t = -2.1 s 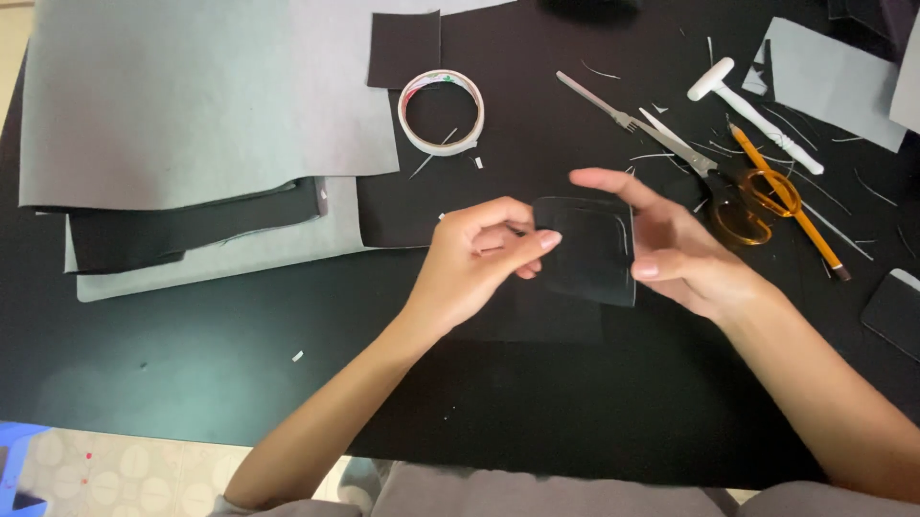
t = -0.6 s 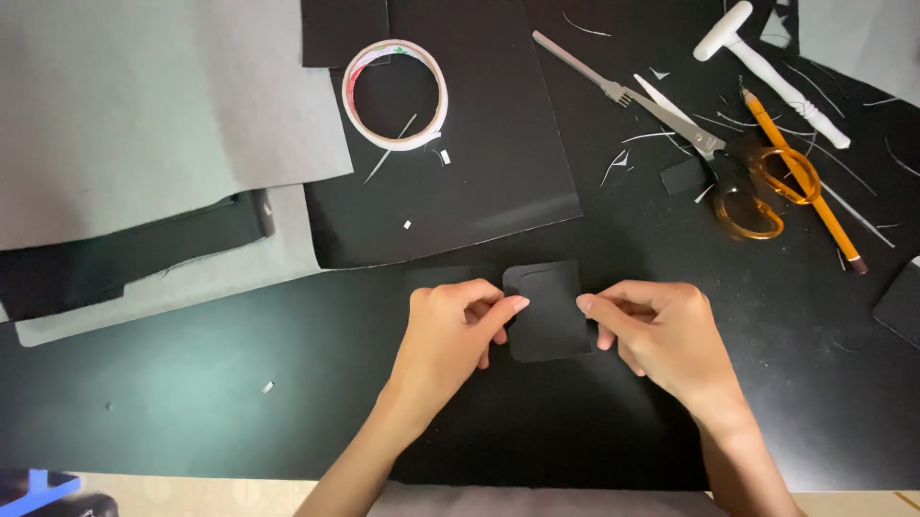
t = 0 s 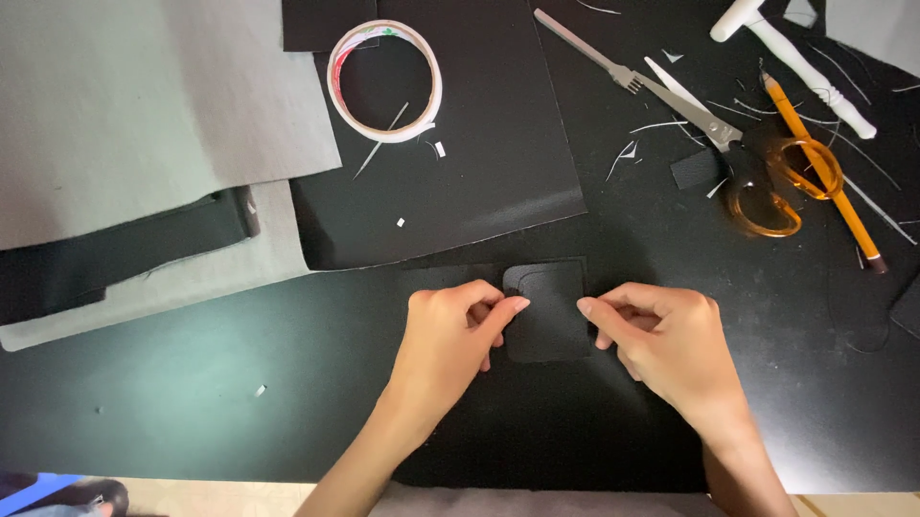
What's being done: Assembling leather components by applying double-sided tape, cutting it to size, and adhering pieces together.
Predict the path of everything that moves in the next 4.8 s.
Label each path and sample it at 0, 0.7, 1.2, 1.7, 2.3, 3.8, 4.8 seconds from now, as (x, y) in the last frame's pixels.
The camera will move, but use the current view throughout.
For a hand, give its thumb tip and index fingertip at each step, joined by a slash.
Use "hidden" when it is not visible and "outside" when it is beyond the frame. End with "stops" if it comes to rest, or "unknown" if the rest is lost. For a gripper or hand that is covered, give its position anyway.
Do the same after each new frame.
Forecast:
left hand: (520, 303)/(507, 330) (521, 306)/(504, 332) (523, 306)/(502, 333) (523, 304)/(502, 333) (522, 307)/(500, 333) (529, 365)/(512, 266) (537, 378)/(507, 262)
right hand: (587, 305)/(597, 342) (585, 305)/(598, 343) (583, 309)/(594, 340) (583, 305)/(589, 336) (582, 306)/(593, 340) (594, 361)/(575, 262) (588, 366)/(575, 258)

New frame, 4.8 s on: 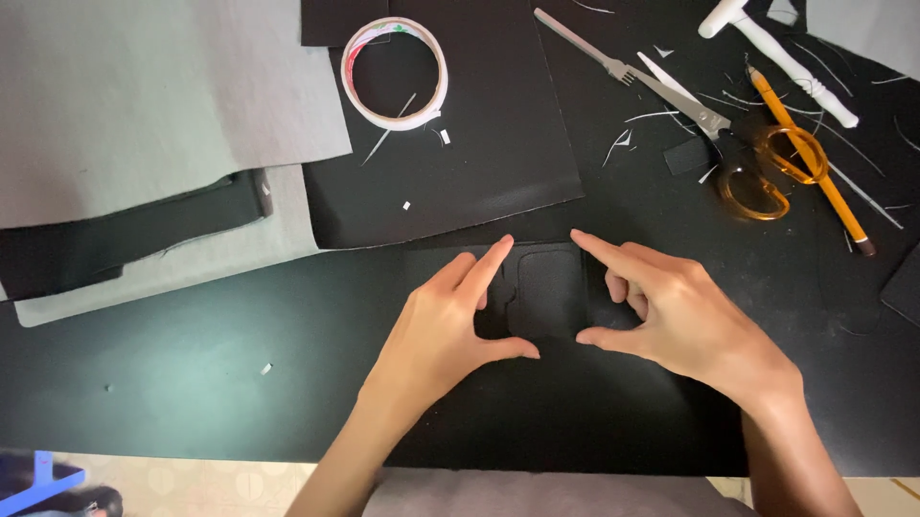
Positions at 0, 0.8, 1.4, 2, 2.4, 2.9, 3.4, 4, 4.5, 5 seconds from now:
left hand: (537, 354)/(509, 240) (517, 344)/(507, 246) (517, 343)/(511, 247) (516, 343)/(512, 249) (519, 343)/(510, 247) (519, 342)/(513, 246) (518, 343)/(514, 247) (519, 344)/(512, 246) (517, 341)/(526, 266) (517, 342)/(525, 265)
right hand: (587, 343)/(574, 238) (585, 342)/(574, 240) (587, 343)/(570, 240) (589, 341)/(571, 243) (588, 341)/(573, 241) (588, 340)/(575, 241) (588, 343)/(573, 246) (587, 342)/(573, 246) (586, 343)/(573, 245) (587, 349)/(564, 265)

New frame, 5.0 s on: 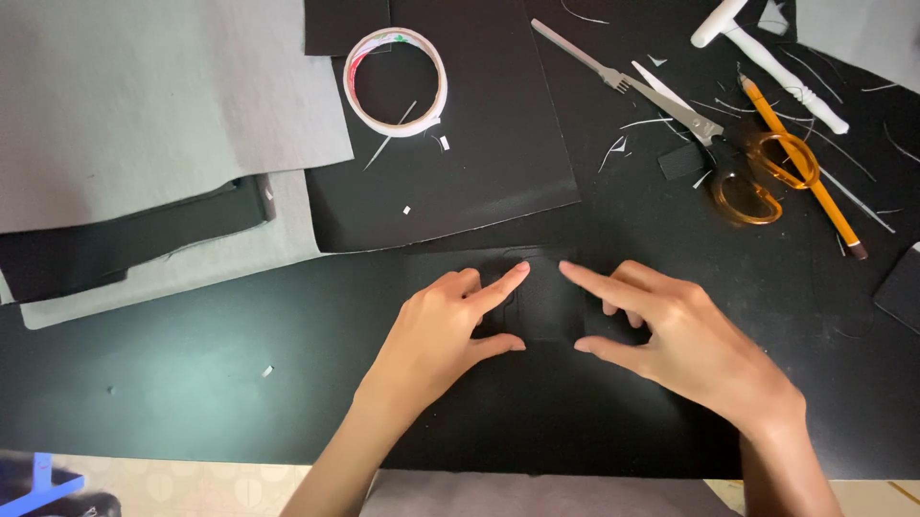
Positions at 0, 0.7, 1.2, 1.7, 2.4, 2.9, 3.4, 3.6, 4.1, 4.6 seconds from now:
left hand: (516, 345)/(523, 268) (516, 344)/(524, 269) (512, 326)/(524, 270) (512, 329)/(525, 270) (529, 341)/(547, 322) (533, 341)/(544, 328) (534, 338)/(544, 329) (531, 337)/(547, 326) (526, 337)/(562, 324) (515, 333)/(561, 325)
right hand: (584, 350)/(561, 268) (583, 347)/(560, 276) (585, 332)/(563, 277) (581, 334)/(562, 272) (580, 332)/(562, 273) (581, 335)/(561, 273) (629, 303)/(567, 266) (630, 305)/(567, 266) (621, 306)/(584, 275) (621, 308)/(584, 276)

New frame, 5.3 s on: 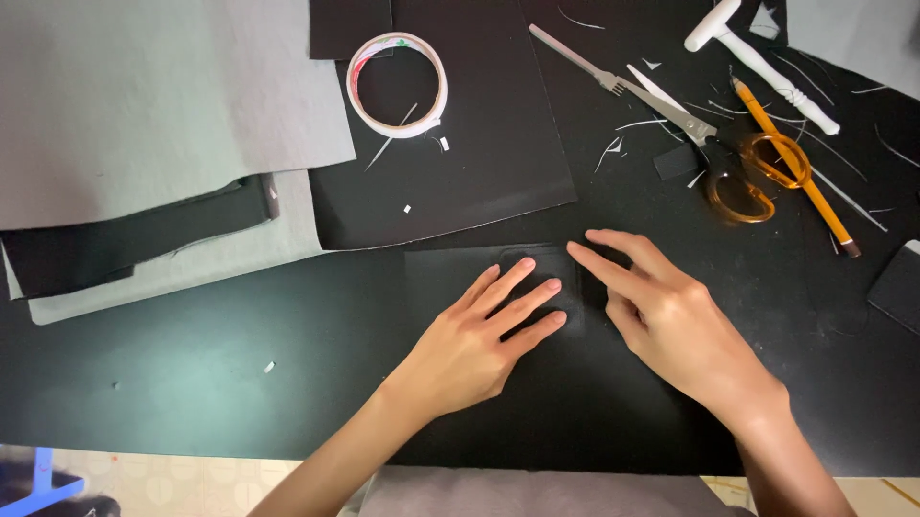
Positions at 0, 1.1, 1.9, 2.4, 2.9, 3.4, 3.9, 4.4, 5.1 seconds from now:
small black stitched leather card pocket: (543, 286) (545, 288) (544, 288) (541, 292) (561, 276) (545, 266) (558, 241) (555, 209) (555, 214)
long black rectangular leather panel: (492, 292) (492, 292) (492, 292) (492, 292) (530, 311) (541, 304) (548, 279) (550, 259) (548, 261)
left hand: (520, 328)/(556, 319) (550, 345)/(550, 327) (560, 359)/(562, 320) (538, 303)/(531, 226) (548, 273)/(529, 239) (542, 247)/(533, 243) (511, 237)/(516, 236) (531, 257)/(528, 209) (510, 256)/(511, 228)
right hand: (621, 298)/(573, 250) (615, 278)/(572, 256) (628, 267)/(570, 253) (622, 270)/(606, 234) (588, 309)/(590, 257) (576, 244)/(579, 248) (610, 209)/(592, 222) (587, 250)/(592, 211) (596, 239)/(595, 218)

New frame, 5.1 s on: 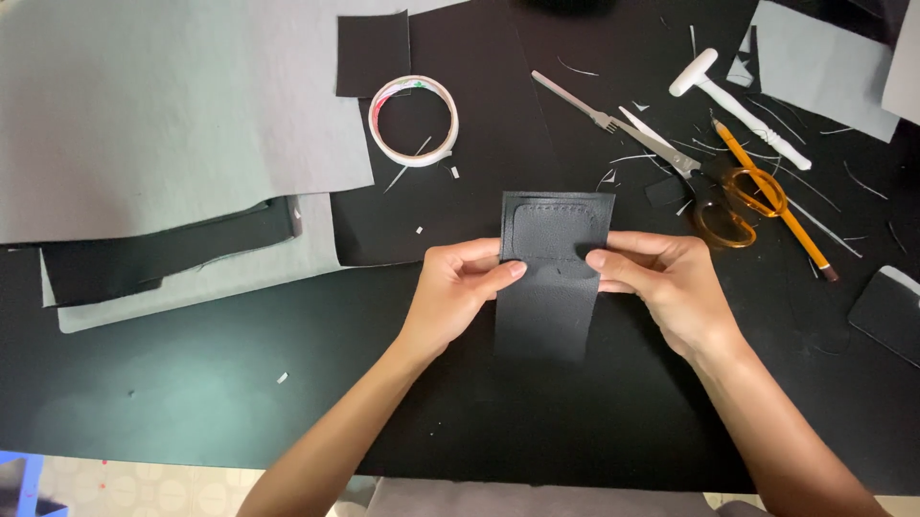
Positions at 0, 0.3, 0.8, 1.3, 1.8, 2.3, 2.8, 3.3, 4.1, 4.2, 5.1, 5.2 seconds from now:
small black stitched leather card pocket: (555, 237) (550, 257) (554, 295) (557, 295) (557, 297) (559, 291) (563, 284) (562, 286) (570, 292) (579, 294) (570, 308) (568, 310)
long black rectangular leather panel: (549, 279) (549, 298) (554, 330) (557, 328) (558, 332) (559, 326) (559, 325) (558, 324) (560, 335) (569, 337) (527, 321) (525, 324)
left hand: (513, 275)/(514, 251) (513, 264)/(514, 255) (536, 265)/(535, 264) (524, 259)/(535, 251) (523, 272)/(531, 255) (526, 276)/(528, 231) (531, 272)/(534, 251) (530, 267)/(544, 246) (520, 246)/(528, 211) (497, 242)/(505, 198) (481, 334)/(493, 335) (480, 332)/(490, 335)
right hand: (593, 260)/(592, 241) (591, 260)/(587, 252) (570, 265)/(569, 266) (577, 261)/(570, 256) (576, 263)/(566, 259) (588, 256)/(576, 246) (597, 258)/(590, 244) (585, 262)/(579, 243) (586, 263)/(582, 254) (600, 269)/(594, 250) (591, 342)/(575, 305) (583, 347)/(568, 299)

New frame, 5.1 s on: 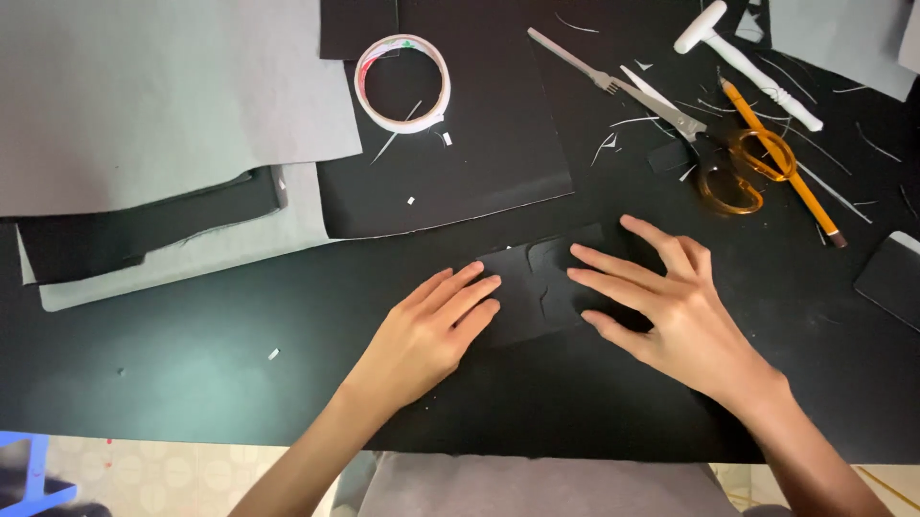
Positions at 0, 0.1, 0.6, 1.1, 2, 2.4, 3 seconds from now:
long black rectangular leather panel: (522, 293) (520, 295) (519, 297) (523, 289) (524, 290) (503, 277) (506, 275)
left hand: (475, 307)/(488, 308) (474, 305)/(484, 308) (469, 304)/(486, 307) (556, 323)/(548, 259) (554, 317)/(541, 267) (558, 335)/(565, 310) (528, 355)/(525, 324)
right hand: (588, 313)/(572, 275) (580, 318)/(564, 269) (569, 319)/(546, 270) (614, 296)/(606, 237) (622, 311)/(596, 232) (592, 315)/(577, 283) (595, 314)/(579, 287)

